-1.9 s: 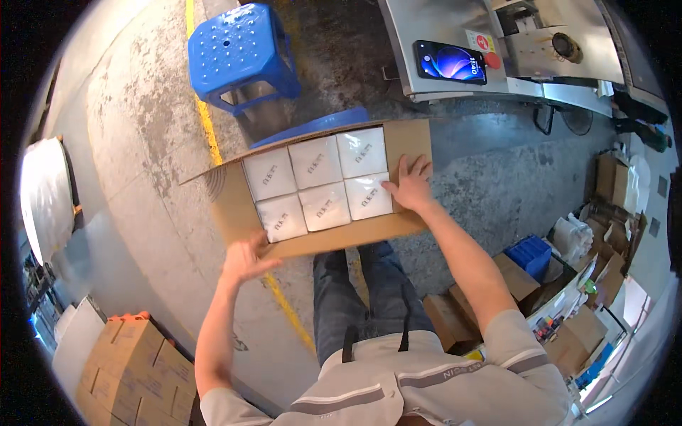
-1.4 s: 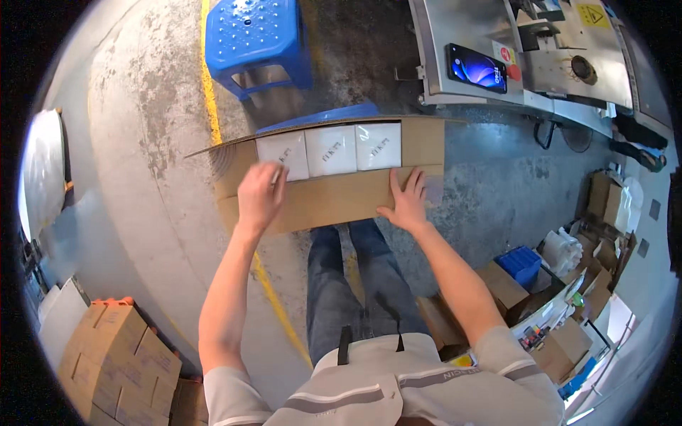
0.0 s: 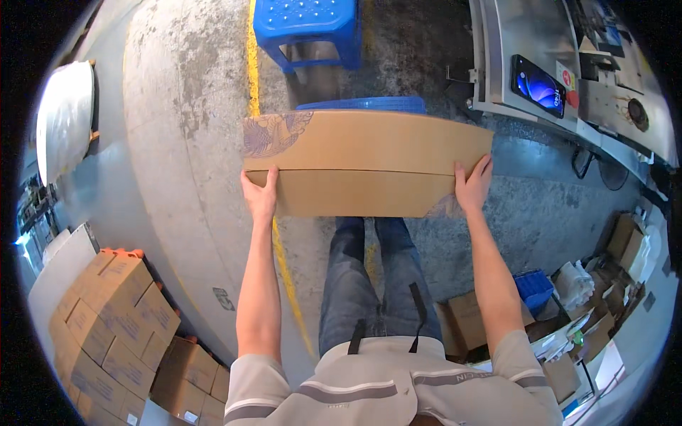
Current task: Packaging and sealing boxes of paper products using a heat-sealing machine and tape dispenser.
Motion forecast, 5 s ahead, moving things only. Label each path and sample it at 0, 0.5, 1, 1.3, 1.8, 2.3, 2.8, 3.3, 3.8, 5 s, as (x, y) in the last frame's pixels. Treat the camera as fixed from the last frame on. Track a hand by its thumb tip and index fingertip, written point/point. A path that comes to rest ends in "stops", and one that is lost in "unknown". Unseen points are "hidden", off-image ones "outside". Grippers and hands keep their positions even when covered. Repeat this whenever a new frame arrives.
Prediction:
long brown cardboard box: (364, 165) (368, 167) (380, 162) (364, 128) (359, 112) (380, 150) (369, 160) stops
orange and blue tape dispenser: (460, 375) (460, 375) (460, 375) (460, 375) (448, 368) (488, 367) (410, 209) (410, 184) (398, 186) (298, 183)
left hand: (277, 167)/(253, 167) (346, 165)/(303, 163) (338, 154)/(322, 146) (347, 140)/(345, 130) (328, 130)/(341, 130) (299, 153)/(288, 135) (357, 188)/(324, 161) (364, 178)/(355, 174) (373, 168)/(378, 168) (257, 152)/(269, 164)
right hand: (460, 166)/(491, 156) (455, 166)/(488, 157) (439, 202)/(448, 190) (429, 293)/(428, 289) (470, 369)/(463, 375) (480, 348)/(488, 348) (430, 244)/(425, 207) (433, 209)/(411, 183) (431, 210)/(406, 185) (339, 199)/(300, 184)

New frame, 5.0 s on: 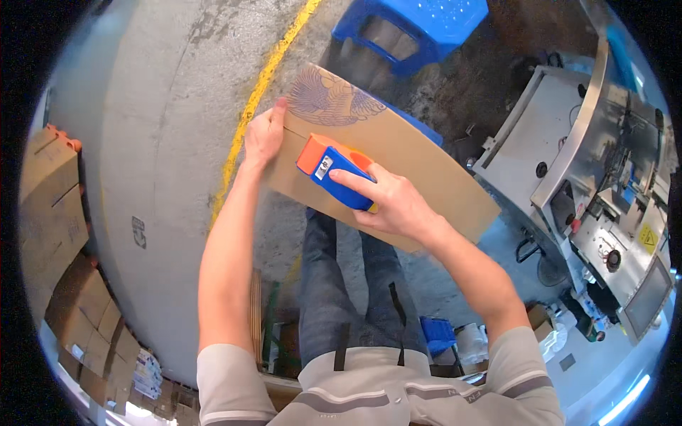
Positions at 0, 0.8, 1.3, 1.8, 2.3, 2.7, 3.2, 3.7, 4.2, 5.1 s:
orange and blue tape dispenser: (337, 170) (465, 240) (479, 248) (497, 261) (470, 237) (474, 246) (487, 230) stops
left hand: (287, 101)/(284, 120) (334, 136)/(294, 110) unknown
right hand: (367, 209)/(341, 175) (465, 266)/(460, 242) (474, 272)/(471, 250) (494, 283)/(491, 264) (453, 248)/(454, 232) (455, 254)/(461, 238) (459, 247)/(464, 233) (505, 279)/(505, 274) (584, 246)/(583, 242) (589, 222)/(591, 222)

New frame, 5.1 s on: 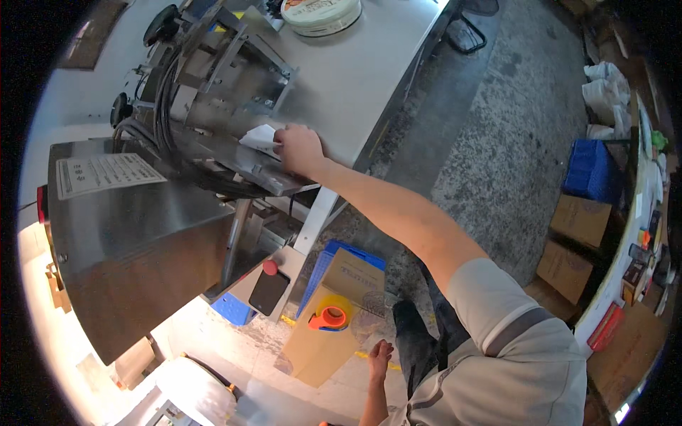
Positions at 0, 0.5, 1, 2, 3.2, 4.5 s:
orange and blue tape dispenser: (330, 317) (330, 317) (330, 317) (328, 317) (352, 341) (348, 340)
white paper label with writing: (262, 141) (391, 235) (338, 354) (329, 356) stops
left hand: (388, 341)/(389, 340) (378, 324)/(383, 317) (338, 352)/(339, 350) (332, 350)/(320, 361) (318, 373)/(319, 371) (359, 337)/(339, 332)
right hand: (286, 150)/(285, 139) (410, 236)/(415, 228) (358, 340)/(358, 335) (342, 325)/(320, 315) (371, 347)/(350, 343) (354, 348)/(349, 337)

